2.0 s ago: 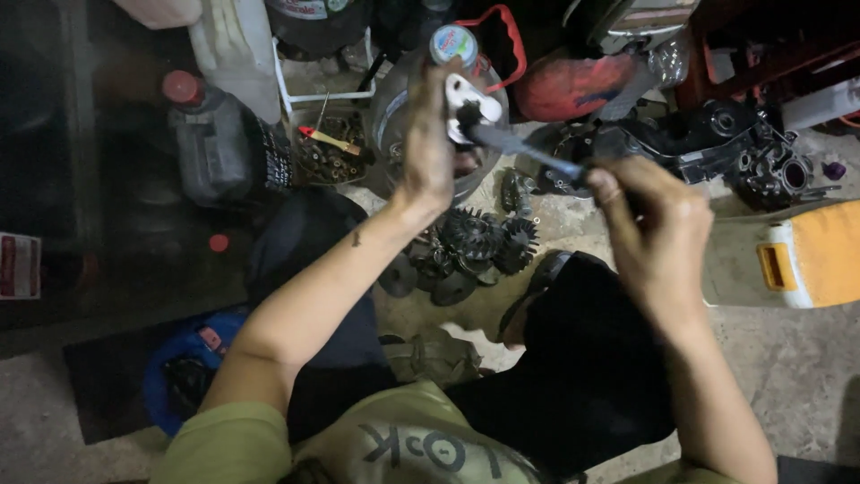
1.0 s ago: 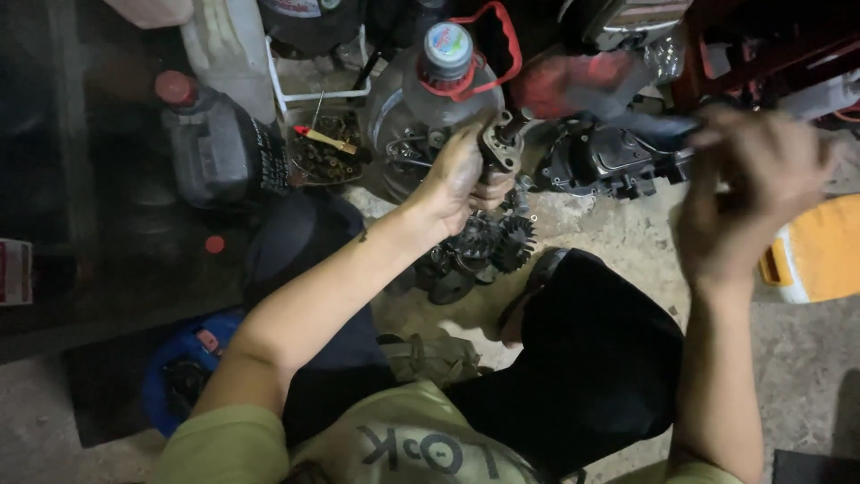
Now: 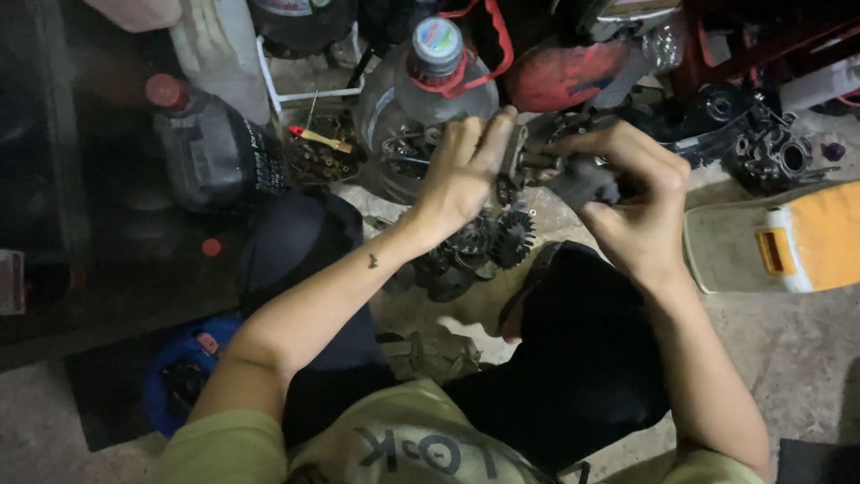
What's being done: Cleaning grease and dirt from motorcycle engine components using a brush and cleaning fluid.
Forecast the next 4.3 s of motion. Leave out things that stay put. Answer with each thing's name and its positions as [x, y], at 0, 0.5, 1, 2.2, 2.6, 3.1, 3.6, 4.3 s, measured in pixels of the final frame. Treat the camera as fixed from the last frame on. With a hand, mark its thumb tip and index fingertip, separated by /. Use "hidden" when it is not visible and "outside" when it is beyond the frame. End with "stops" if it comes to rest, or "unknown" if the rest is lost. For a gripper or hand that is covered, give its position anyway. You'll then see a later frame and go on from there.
dark gray toothbrush: [598, 179] [689, 128] [671, 125] [615, 135] [622, 138] [698, 127] [625, 129] [639, 110]
metal cam chain tensioner: [516, 161] [552, 111] [557, 117] [537, 101] [536, 98] [505, 83] [540, 103] [531, 113]
left hand: [512, 115]/[510, 164] [550, 151]/[541, 92] [564, 161]/[546, 99] [513, 133]/[522, 82] [501, 137]/[486, 85] [474, 127]/[462, 63] [504, 132]/[507, 89] [514, 131]/[519, 100]
right hand: [547, 171]/[560, 154] [597, 122]/[604, 107] [583, 132]/[576, 123] [625, 132]/[630, 119] [634, 136]/[632, 127] [712, 126]/[698, 123] [659, 129]/[658, 120] [662, 115]/[667, 103]

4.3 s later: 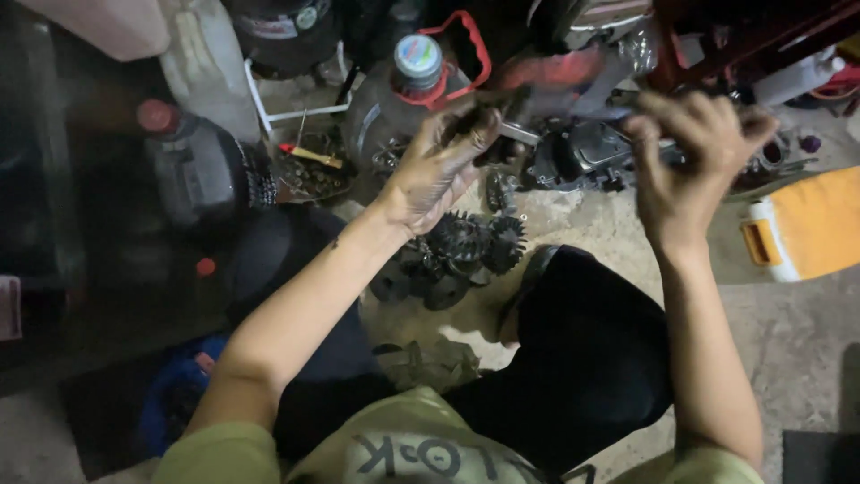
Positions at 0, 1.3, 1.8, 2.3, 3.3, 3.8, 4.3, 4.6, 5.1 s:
dark gray toothbrush: [611, 112] [680, 90] [581, 135] [645, 114] [633, 136] [554, 149] [599, 139] [554, 159] [596, 147]
metal cam chain tensioner: [508, 118] [519, 117] [510, 112] [505, 121] [510, 118] [498, 119] [483, 110] [512, 131] [493, 118]
left hand: [493, 136]/[496, 107] [525, 148]/[519, 97] [510, 136]/[466, 77] [512, 144]/[471, 83] [533, 148]/[469, 65] [514, 148]/[439, 83] [502, 139]/[415, 85] [528, 159]/[463, 95] [513, 154]/[432, 91]
right hand: [633, 115]/[638, 104] [686, 96]/[682, 103] [615, 131]/[619, 119] [658, 110]/[666, 102] [657, 147]/[665, 124] [578, 147]/[580, 138] [618, 142]/[621, 133] [586, 156]/[591, 142] [617, 142]/[622, 136]

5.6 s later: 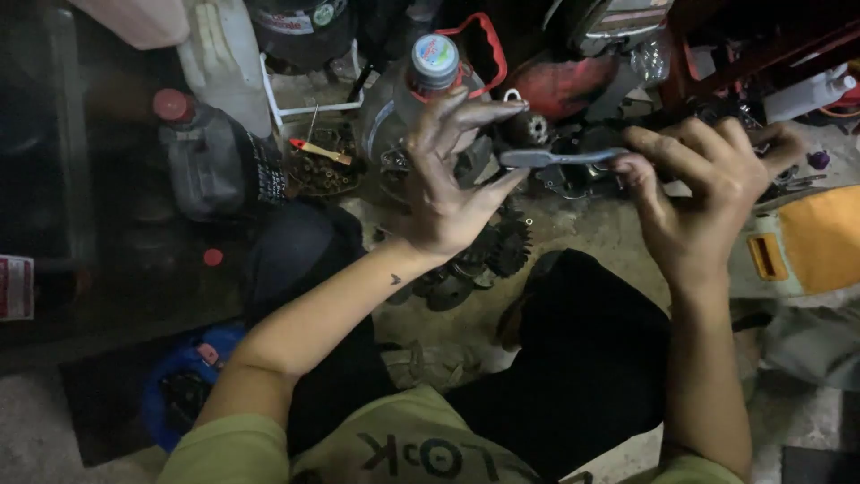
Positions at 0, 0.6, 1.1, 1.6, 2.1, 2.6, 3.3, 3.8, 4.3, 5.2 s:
dark gray toothbrush: [594, 157] [575, 168] [575, 164] [575, 158] [575, 163] [627, 131] [624, 171] [651, 158] [633, 149] [631, 135]
metal cam chain tensioner: [521, 129] [529, 133] [548, 142] [523, 132] [525, 142] [511, 128] [544, 163] [553, 156] [545, 154] [529, 114]
left hand: [535, 166]/[460, 93] [535, 172]/[467, 91] [549, 178]/[496, 98] [535, 167]/[459, 94] [532, 177]/[465, 99] [523, 159]/[452, 91] [547, 197]/[512, 110] [563, 195]/[579, 171] [538, 171]/[539, 127] [529, 153]/[532, 86]
right hand: [614, 152]/[621, 138] [606, 156]/[611, 144] [597, 159]/[606, 137] [599, 156]/[603, 140] [603, 158]/[609, 143] [650, 133]/[657, 123] [661, 164]/[661, 136] [693, 149]/[683, 139] [663, 153]/[659, 150] [662, 135]/[669, 123]

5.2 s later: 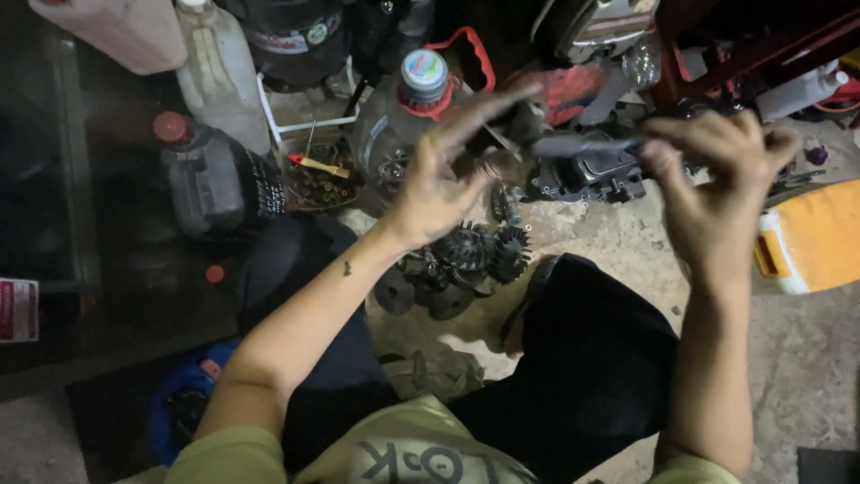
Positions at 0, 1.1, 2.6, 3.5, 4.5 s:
dark gray toothbrush: [618, 144] [612, 144] [644, 171] [570, 190] [609, 187]
metal cam chain tensioner: [516, 128] [515, 137] [527, 149] [522, 183] [515, 187]
left hand: [519, 165]/[517, 101] [492, 153]/[498, 112] [502, 140]/[526, 122] [521, 155]/[508, 176] [498, 159]/[529, 164]
right hand: [648, 144]/[655, 131] [646, 146]/[646, 132] [672, 182]/[688, 150] [589, 181]/[603, 153] [639, 185]/[645, 155]

